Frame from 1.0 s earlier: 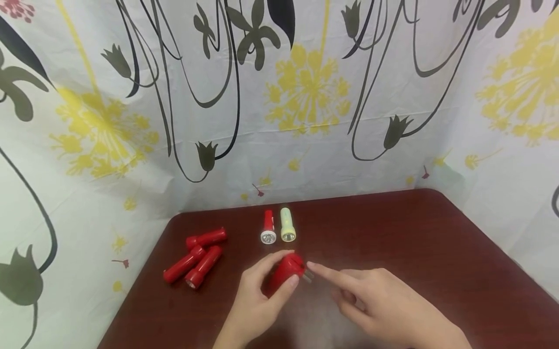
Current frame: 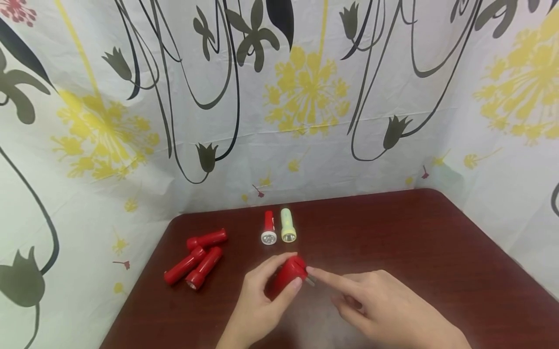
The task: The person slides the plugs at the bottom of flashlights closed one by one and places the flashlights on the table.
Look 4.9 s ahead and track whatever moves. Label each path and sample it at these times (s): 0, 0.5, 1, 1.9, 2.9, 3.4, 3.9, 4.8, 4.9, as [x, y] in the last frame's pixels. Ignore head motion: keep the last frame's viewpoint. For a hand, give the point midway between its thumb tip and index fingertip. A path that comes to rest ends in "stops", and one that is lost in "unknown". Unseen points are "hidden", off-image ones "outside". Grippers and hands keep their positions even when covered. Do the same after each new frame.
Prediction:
red flashlight: [287, 275] [288, 277] [291, 278] [298, 281] [271, 291] [267, 281] [276, 285] [312, 216] [311, 220]
left hand: [305, 268] [306, 270] [310, 271] [317, 274] [283, 260] [279, 261] [285, 261] [317, 208] [315, 210]
right hand: [329, 290] [331, 289] [331, 288] [333, 285] [348, 277] [347, 276] [347, 279] [352, 286] [354, 286]

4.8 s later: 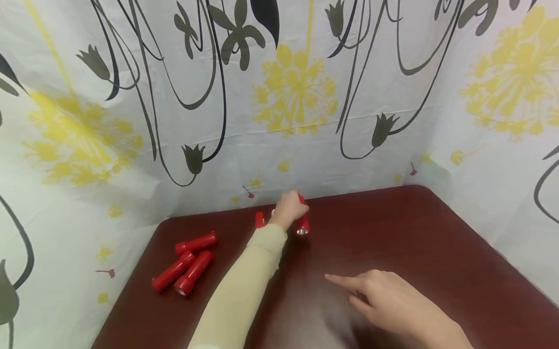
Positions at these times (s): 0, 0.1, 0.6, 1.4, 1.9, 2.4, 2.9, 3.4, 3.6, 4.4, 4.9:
left hand: [307, 208] [305, 210] [304, 214] [299, 190] [266, 238] [277, 277] [284, 284] [280, 283] [280, 282] [275, 280] [280, 285]
right hand: [343, 286] [344, 287] [347, 288] [352, 269] [351, 267] [342, 278] [340, 280] [339, 281] [338, 280] [336, 282] [336, 285]

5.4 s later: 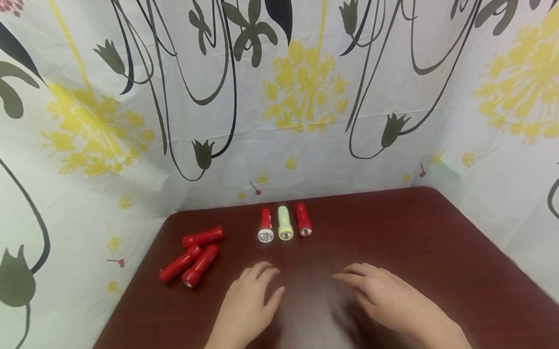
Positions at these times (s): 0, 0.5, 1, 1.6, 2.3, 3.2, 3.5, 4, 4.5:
red flashlight: [200, 266] [200, 266] [200, 266] [200, 266] [213, 264] [237, 258] [247, 268] [272, 277] [281, 282]
left hand: [286, 283] [288, 285] [287, 284] [240, 258] [221, 268] [247, 257] [260, 255] [290, 273] [300, 276]
right hand: [347, 284] [347, 284] [347, 282] [330, 277] [330, 286] [338, 286] [333, 283] [330, 285] [326, 295]

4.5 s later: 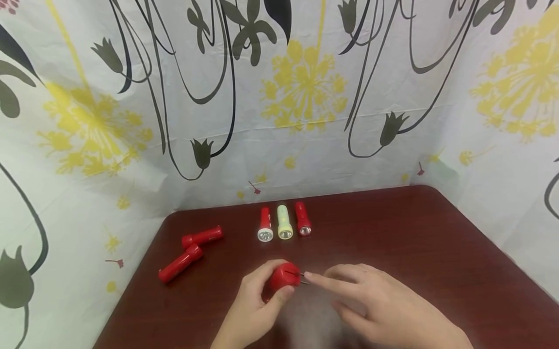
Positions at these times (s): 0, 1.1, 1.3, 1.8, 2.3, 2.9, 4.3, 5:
red flashlight: [281, 280] [288, 284] [289, 284] [288, 283] [291, 284] [297, 290] [282, 296] [281, 282]
left hand: [300, 275] [306, 281] [307, 282] [307, 279] [309, 279] [316, 285] [294, 273] [293, 258]
right hand: [326, 293] [324, 297] [324, 298] [324, 297] [324, 297] [325, 300] [354, 285] [351, 291]

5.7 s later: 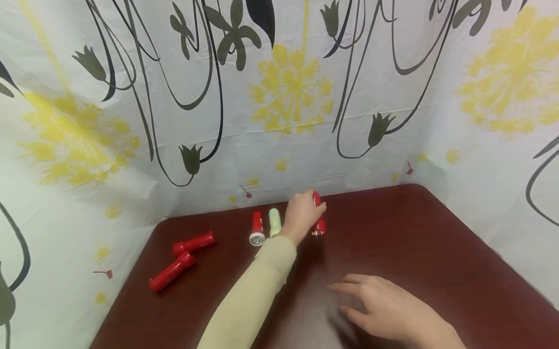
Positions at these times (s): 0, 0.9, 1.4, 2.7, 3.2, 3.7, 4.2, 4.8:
left hand: [325, 203] [326, 210] [322, 206] [276, 295] [276, 297] [277, 300] [256, 288] [195, 267]
right hand: [340, 300] [346, 302] [345, 297] [340, 282] [339, 283] [337, 288] [337, 288] [333, 292]

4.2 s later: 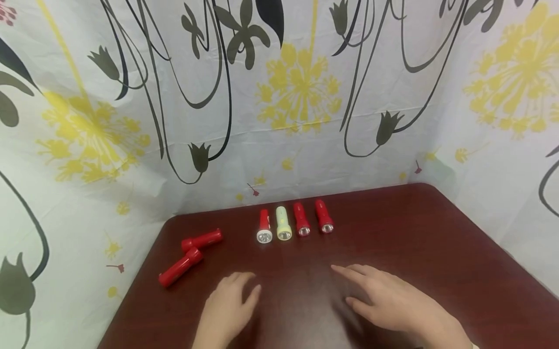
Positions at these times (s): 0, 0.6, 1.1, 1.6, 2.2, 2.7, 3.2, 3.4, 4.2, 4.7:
red flashlight: [180, 268] [179, 269] [182, 266] [198, 287] [224, 286] [242, 284] [263, 287] [269, 284] [283, 289] [288, 291]
left hand: [263, 285] [203, 263] [194, 262] [211, 278] [230, 291] [250, 287] [277, 287] [285, 281] [298, 281] [304, 283]
right hand: [344, 286] [340, 289] [344, 291] [345, 293] [346, 295] [345, 292] [345, 285] [343, 285] [330, 293] [324, 298]

